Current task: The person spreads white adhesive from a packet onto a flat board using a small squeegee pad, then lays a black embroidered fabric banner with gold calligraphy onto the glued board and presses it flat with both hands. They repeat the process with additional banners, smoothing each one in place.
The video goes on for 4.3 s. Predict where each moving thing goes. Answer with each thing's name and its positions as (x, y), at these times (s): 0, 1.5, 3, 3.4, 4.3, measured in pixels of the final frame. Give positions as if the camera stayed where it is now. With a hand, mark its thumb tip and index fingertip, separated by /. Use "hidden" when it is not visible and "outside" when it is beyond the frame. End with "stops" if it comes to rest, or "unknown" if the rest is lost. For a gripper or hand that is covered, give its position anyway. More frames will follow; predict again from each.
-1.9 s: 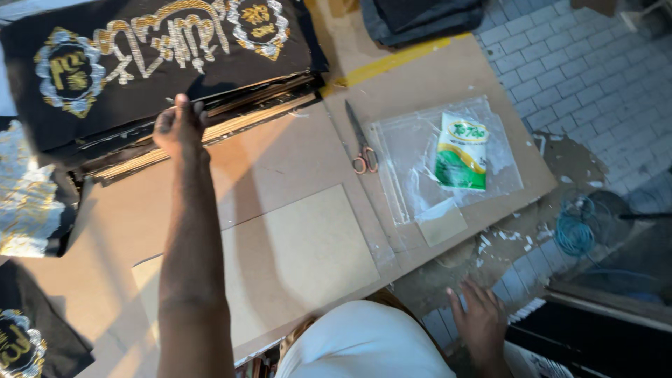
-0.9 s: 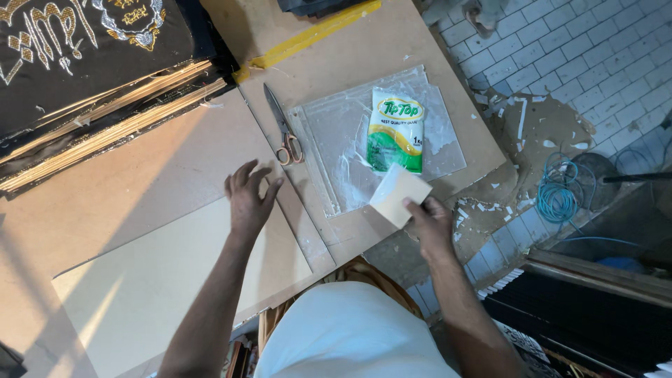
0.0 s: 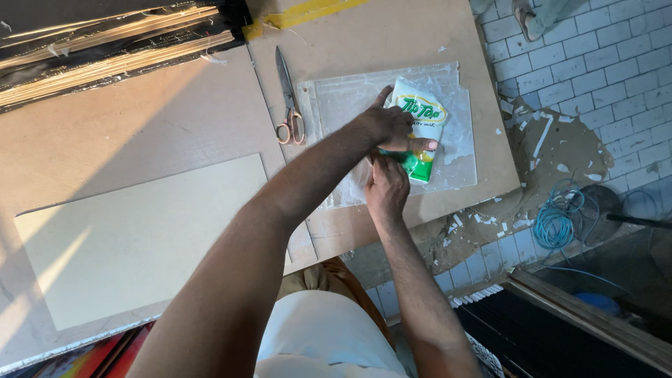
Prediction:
small square squeegee pad: (372, 160) (507, 210) hidden hidden (392, 204)
rectangular tan board: (142, 242) (142, 242) (142, 242) (142, 242) (177, 247)
left hand: (434, 148)/(409, 133) outside outside outside (135, 270)/(72, 269)
right hand: (373, 169)/(373, 153) (509, 228)/(505, 211) unknown

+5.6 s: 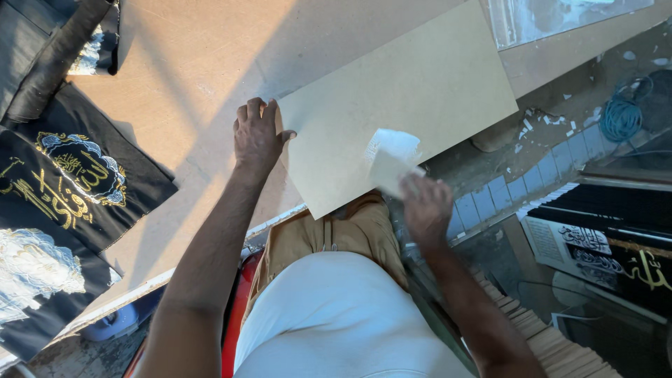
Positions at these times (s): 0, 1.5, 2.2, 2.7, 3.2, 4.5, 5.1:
small square squeegee pad: (394, 173) (434, 133) (387, 198) (348, 203) (366, 174) (532, 45) hidden
rectangular tan board: (394, 107) (347, 58) (361, 48) (364, 55) (364, 54) (344, 98) (366, 75)
left hand: (295, 137)/(272, 100) (319, 186)/(318, 200) (324, 146)/(310, 100) (327, 146)/(313, 101) (328, 146)/(315, 99) (321, 160)/(269, 158) outside
right hand: (411, 192)/(404, 176) (448, 149)/(440, 139) (404, 209)/(393, 194) (371, 208)/(370, 202) (388, 188)/(383, 179) (545, 64)/(530, 59) outside

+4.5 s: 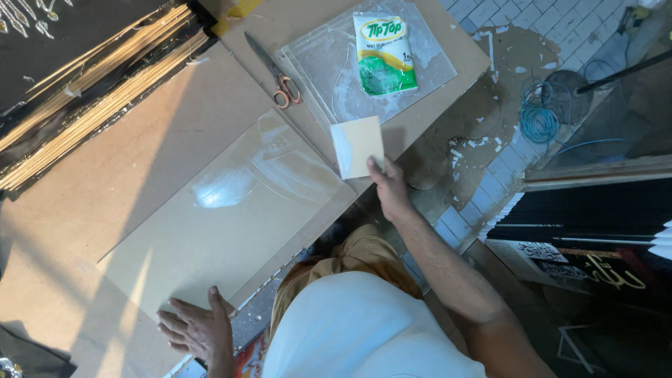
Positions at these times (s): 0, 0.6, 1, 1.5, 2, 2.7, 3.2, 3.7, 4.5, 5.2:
small square squeegee pad: (358, 147) hidden hidden hidden (351, 111) (339, 199) (298, 270) (231, 312) (308, 183) (194, 271)
rectangular tan board: (226, 226) (221, 216) (221, 216) (221, 216) (221, 216) (238, 226) (249, 225) (244, 227) (236, 233) (234, 235)
green and white glue packet: (384, 55) (386, 43) (380, 56) (383, 55) (390, 71) stops
left hand: (214, 290)/(166, 302) (407, 47)/(394, 58) (408, 67)/(387, 68) (415, 64)/(391, 63) (240, 112)/(239, 116) (173, 282)/(140, 252) (180, 288)/(150, 257) (186, 284)/(154, 254) (172, 284)/(155, 262) (168, 285)/(153, 263)
right hand: (370, 161)/(365, 154) (392, 81)/(391, 69) (386, 95)/(384, 80) (381, 102)/(376, 91) (372, 125)/(362, 110) (348, 210)/(345, 206) (315, 272)/(303, 266) (252, 328)/(242, 318) (311, 196)/(313, 192) (217, 284)/(205, 277)

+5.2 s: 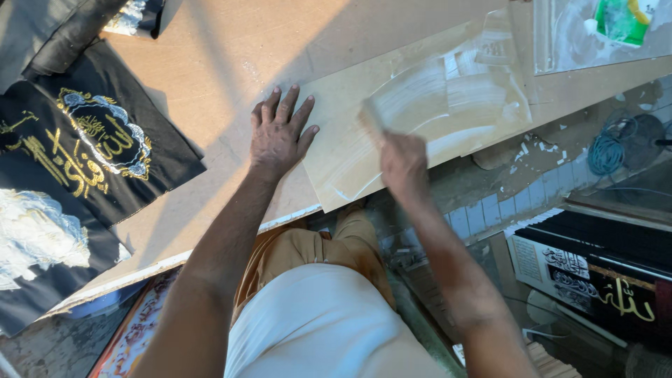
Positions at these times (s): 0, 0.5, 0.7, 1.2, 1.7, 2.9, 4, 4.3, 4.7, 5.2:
small square squeegee pad: (372, 123) (384, 204) (419, 203) (413, 171) (431, 177) (490, 210) (492, 125) (414, 148) (435, 70) (342, 117)
rectangular tan board: (410, 108) (420, 118) (399, 100) (388, 84) (386, 83) (439, 134) (388, 122) (389, 120) (393, 120) (392, 125)
left hand: (315, 130)/(311, 99) (320, 146)/(304, 112) (318, 172)/(299, 164) (334, 171)/(328, 125) (334, 169)/(328, 124) (366, 160)/(350, 126) (321, 214)/(285, 188) (319, 214)/(280, 186) (322, 213)/(286, 187) (309, 218)/(293, 197)
right hand: (388, 148)/(384, 134) (395, 223)/(388, 211) (429, 224)/(426, 210) (429, 205)/(431, 192) (430, 211)/(432, 200) (507, 225)/(503, 216) (513, 151)/(512, 148) (448, 171)/(447, 168) (460, 98)/(456, 92) (371, 136)/(362, 129)

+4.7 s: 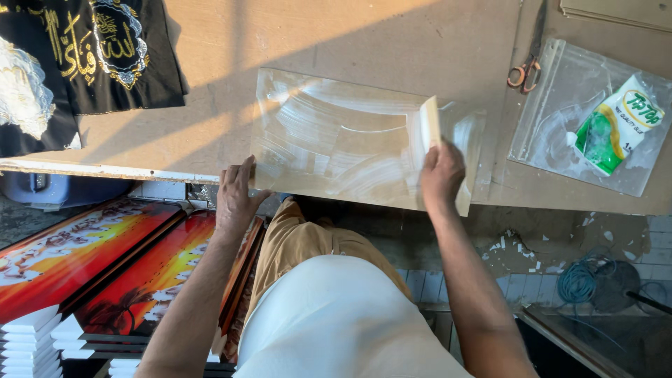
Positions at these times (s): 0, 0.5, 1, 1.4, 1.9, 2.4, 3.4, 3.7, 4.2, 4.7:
small square squeegee pad: (430, 124) (325, 124) (276, 178) (499, 177) (539, 173) stops
rectangular tan board: (368, 142) (359, 141) (356, 139) (360, 149) (367, 143) (349, 135) stops
black banner with gold calligraphy: (26, 92) (26, 92) (26, 92) (26, 92) (26, 92) (26, 92) (8, 83) (9, 83) (127, 157) (292, 164)
left hand: (273, 196)/(251, 157) (256, 193)/(249, 165) (252, 192)/(237, 172) (260, 194)/(250, 177) (255, 195)/(255, 167) (219, 152)/(203, 143) (72, 127)/(71, 125) (60, 118)/(62, 126) outside/(3, 160) (161, 114)/(196, 102)
right hand: (431, 148)/(430, 142) (339, 144)/(335, 135) (298, 178)/(295, 172) (494, 186)/(499, 183) (468, 197)/(471, 199) (443, 180)/(448, 182) (375, 174)/(377, 173) (345, 160)/(346, 158) (173, 149)/(182, 87) (349, 182)/(346, 186)

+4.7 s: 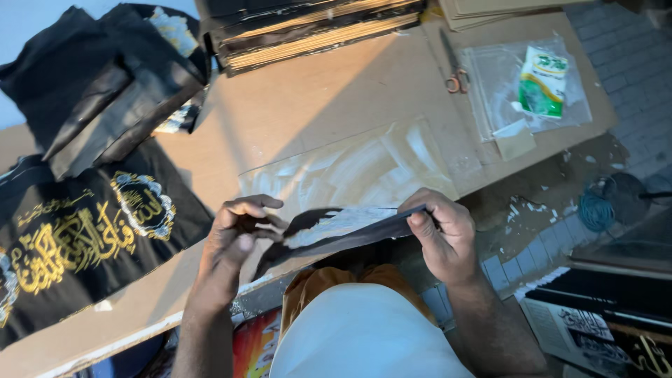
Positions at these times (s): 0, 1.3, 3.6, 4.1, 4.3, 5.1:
black banner with gold calligraphy: (341, 229) (605, 234) (460, 250) (376, 242) (363, 230) (341, 199)
left hand: (251, 237)/(264, 217) (611, 259)/(613, 251) unknown
right hand: (411, 215)/(404, 220) outside (600, 204)/(595, 194) (489, 203)/(485, 197) (473, 189)/(470, 188) (423, 124)/(428, 124)

